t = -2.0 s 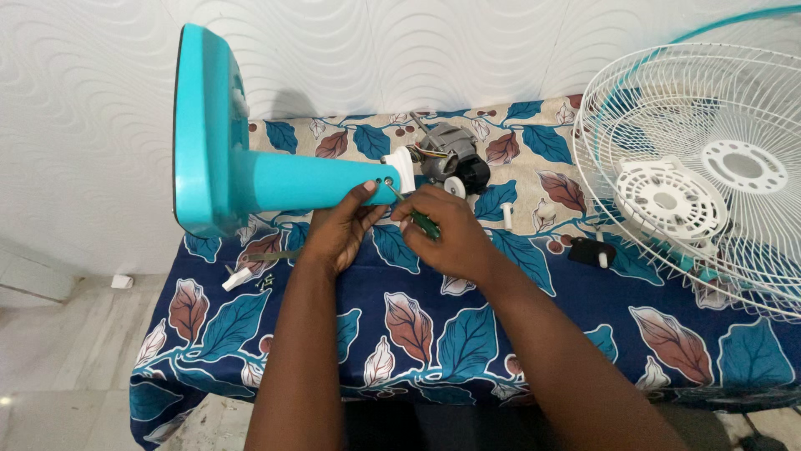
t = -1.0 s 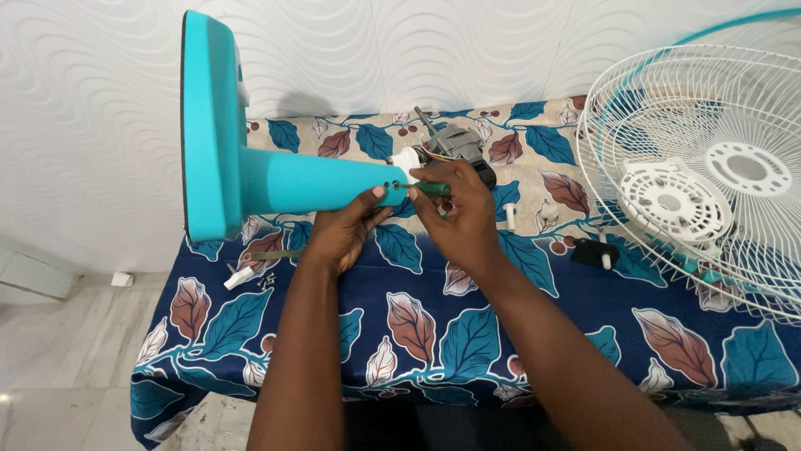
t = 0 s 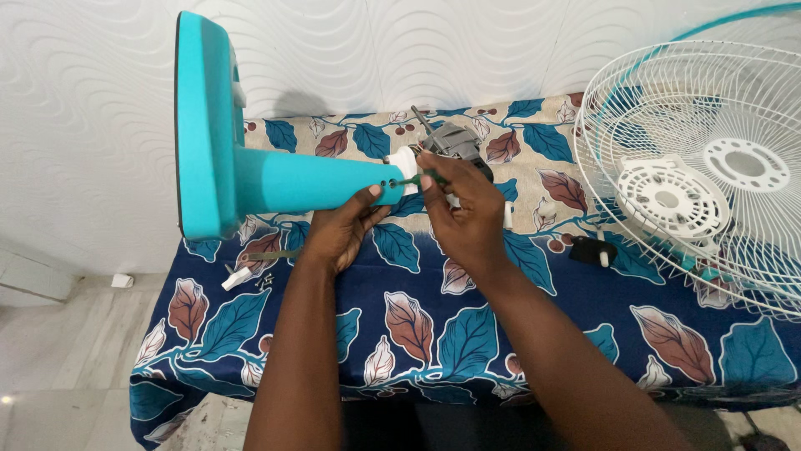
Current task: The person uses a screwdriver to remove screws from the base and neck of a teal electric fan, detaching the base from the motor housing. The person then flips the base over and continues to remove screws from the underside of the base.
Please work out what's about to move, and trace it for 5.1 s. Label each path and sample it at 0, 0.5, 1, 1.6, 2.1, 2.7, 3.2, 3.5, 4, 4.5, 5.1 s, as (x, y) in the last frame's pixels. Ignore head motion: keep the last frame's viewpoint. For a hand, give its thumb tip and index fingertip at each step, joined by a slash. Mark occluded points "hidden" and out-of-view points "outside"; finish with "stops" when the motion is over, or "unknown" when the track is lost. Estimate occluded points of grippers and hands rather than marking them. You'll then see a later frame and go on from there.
green-handled screwdriver: (421, 179) (421, 177) (422, 175) (429, 166) (415, 215) (420, 204) (448, 187) (436, 188) (423, 204) (395, 225) hidden
left hand: (376, 189)/(372, 177) (374, 186)/(373, 176) (375, 187)/(372, 177) (368, 178)/(367, 174) (364, 178)/(373, 180) (384, 199)/(381, 183) stops
right hand: (421, 179)/(422, 154) (420, 182)/(430, 144) (424, 185)/(423, 157) (438, 167)/(433, 164) (395, 220)/(394, 176) (403, 203)/(405, 190) (422, 181)/(434, 172) (420, 179)/(431, 169) (403, 202)/(409, 188) (384, 262)/(377, 247) (396, 205)/(401, 172)

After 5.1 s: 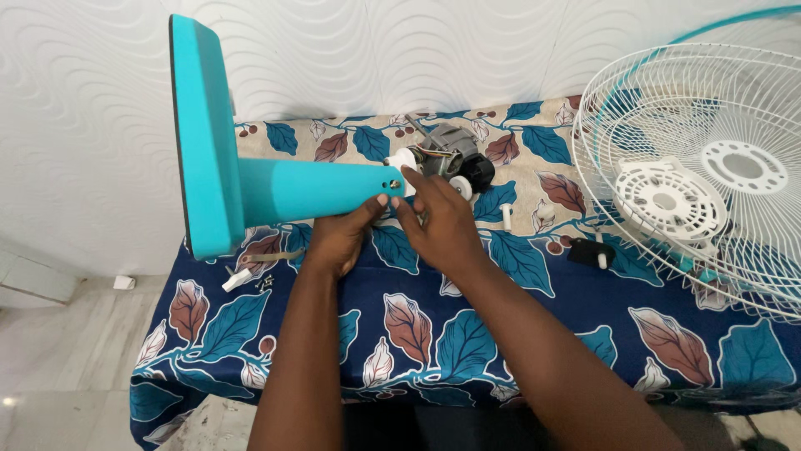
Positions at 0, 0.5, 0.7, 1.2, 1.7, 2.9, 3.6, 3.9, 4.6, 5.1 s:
teal fan base with black underside: (250, 163) (261, 163) (263, 163) (258, 164) (235, 167) (260, 148) stops
grey fan motor with white neck bracket: (448, 154) (448, 154) (448, 154) (448, 154) (448, 154) (441, 150) (439, 151) (429, 161) (423, 170) (420, 162)
long metal bolt: (396, 184) (406, 192) (407, 191) (418, 193) (395, 244) stops
left hand: (383, 197)/(377, 184) (389, 205)/(386, 188) (391, 206)/(386, 189) (387, 202)/(379, 185) (364, 185)/(357, 176) (375, 170)/(367, 190) (369, 206)/(360, 204) (332, 218)/(321, 222) (188, 242)/(172, 247) (191, 245)/(192, 264)
right hand: (397, 205)/(403, 173) (403, 200)/(414, 187) (407, 196)/(419, 188) (419, 193)/(425, 184) (411, 213)/(414, 189) (412, 182)/(417, 157) (409, 186)/(416, 158) (405, 207)/(413, 183) (401, 212)/(410, 196) (402, 210)/(411, 196)

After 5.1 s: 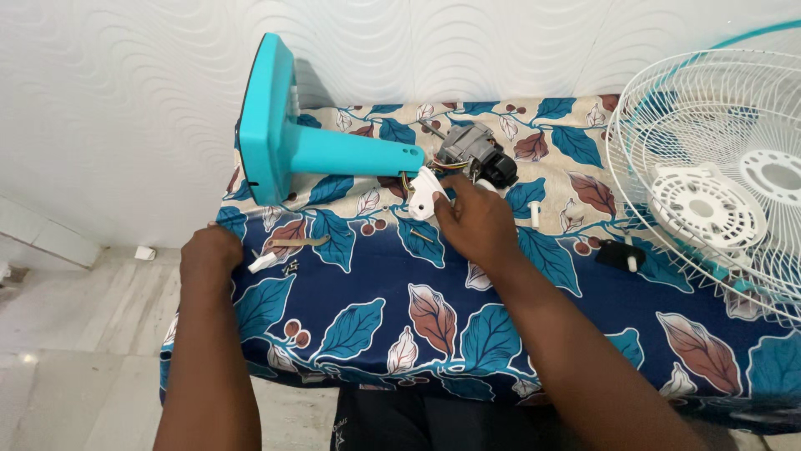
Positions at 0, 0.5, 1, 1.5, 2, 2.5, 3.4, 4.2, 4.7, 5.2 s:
teal fan base with black underside: (297, 134) (297, 134) (297, 134) (297, 134) (297, 134) (296, 125) (286, 124) (297, 100) (401, 111) (419, 123)
grey fan motor with white neck bracket: (468, 152) (466, 148) (471, 143) (479, 136) (481, 133) (489, 127) (486, 131) (502, 144) stops
left hand: (217, 221)/(217, 239) (212, 222)/(211, 242) (224, 160)/(201, 158) (403, 164)/(396, 148) (416, 180)/(413, 171) (382, 155)/(364, 176) (331, 140)/(289, 159) (374, 154)/(344, 132) (406, 187)/(394, 151) (370, 218)/(366, 177)
right hand: (435, 199)/(444, 185) (433, 199)/(442, 186) (436, 186)/(452, 193) (444, 175)/(459, 182) (443, 172)/(458, 181) (456, 167)/(471, 172) (457, 172)/(471, 176) (456, 173)/(467, 174) (452, 207)/(440, 169) (446, 200)/(442, 168)

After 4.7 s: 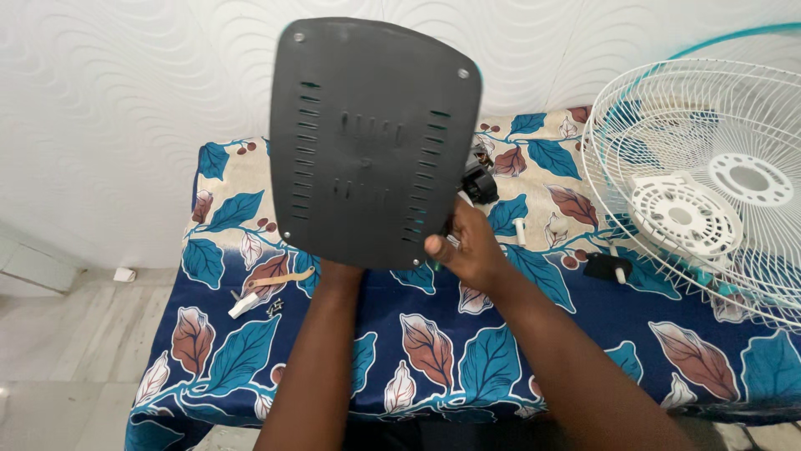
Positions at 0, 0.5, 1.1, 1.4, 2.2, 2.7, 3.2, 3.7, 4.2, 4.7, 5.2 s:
teal fan base with black underside: (370, 144) (391, 154) (377, 191) (379, 196) (373, 194) (364, 196) (363, 195) (363, 199) (367, 192) (377, 198) (376, 193)
green-handled screwdriver: hidden (442, 262) (467, 240) (477, 239) hidden hidden hidden hidden hidden (496, 230) (493, 232)
left hand: (382, 217)/(367, 181) (348, 252)/(340, 210) (300, 222)/(323, 202) (305, 232)/(326, 207) (290, 233)/(327, 203) (278, 234)/(319, 202) (282, 236)/(317, 200) (286, 235)/(323, 206) (319, 233)/(327, 205) (325, 237)/(315, 205) (346, 233)/(328, 205)
right hand: (430, 245)/(415, 203) (423, 235)/(417, 200) (424, 252)/(430, 228) (439, 237)/(432, 219) (441, 228)/(463, 241) (444, 231)/(453, 225) (446, 230)/(455, 225) (446, 231)/(458, 226) (451, 218)/(463, 215) (462, 215)/(465, 206) (472, 224)/(466, 209)

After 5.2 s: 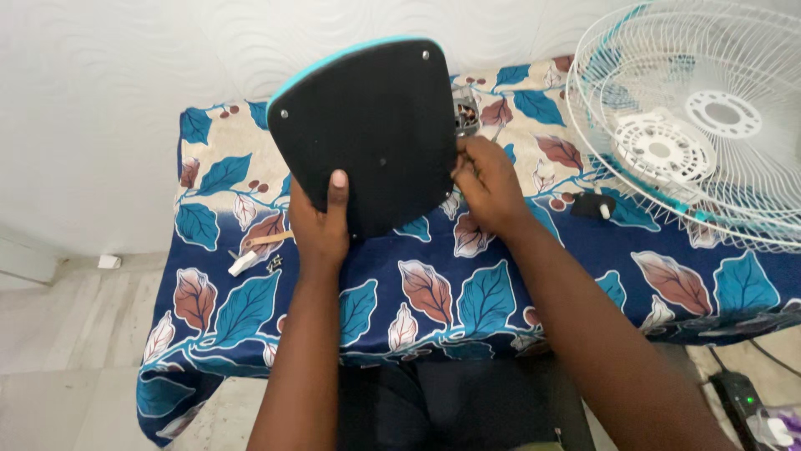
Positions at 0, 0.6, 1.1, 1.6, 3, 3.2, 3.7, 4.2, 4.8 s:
green-handled screwdriver: (480, 173) (477, 176) hidden hidden (478, 216) (486, 226) stops
left hand: (340, 173)/(321, 152) (338, 175)/(318, 161) (339, 176)/(319, 166) (335, 176)/(318, 163) (338, 173)/(320, 161) (345, 177)/(328, 163) (345, 176)/(333, 169) stops
right hand: (460, 168)/(454, 154) (468, 171)/(466, 149) (457, 147)/(469, 140) (460, 141)/(473, 131) (462, 222)/(466, 209) (471, 227)/(485, 217) (470, 227)/(481, 218) stops

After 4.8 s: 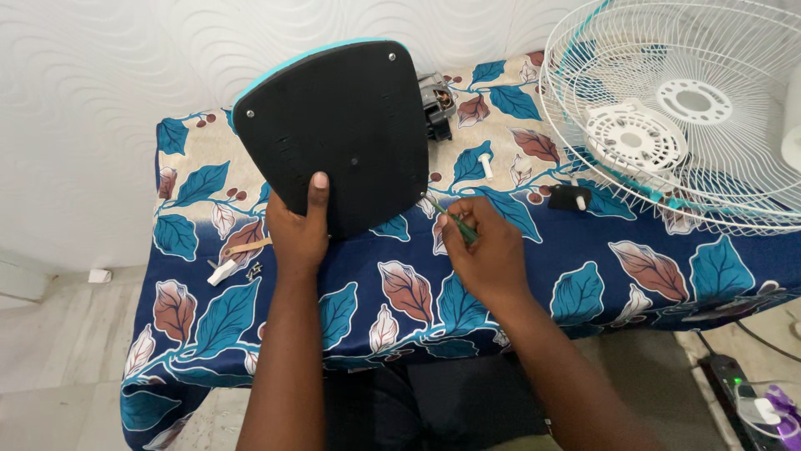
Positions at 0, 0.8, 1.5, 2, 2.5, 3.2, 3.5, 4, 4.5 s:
green-handled screwdriver: (456, 222) (455, 221) (458, 221) (456, 223) (455, 222) (453, 223) (445, 212) (442, 210) (447, 221)
left hand: (322, 176)/(309, 165) (315, 176)/(313, 165) (316, 178)/(314, 165) (314, 180)/(311, 169) (314, 181)/(312, 173) (323, 182)/(318, 181) stops

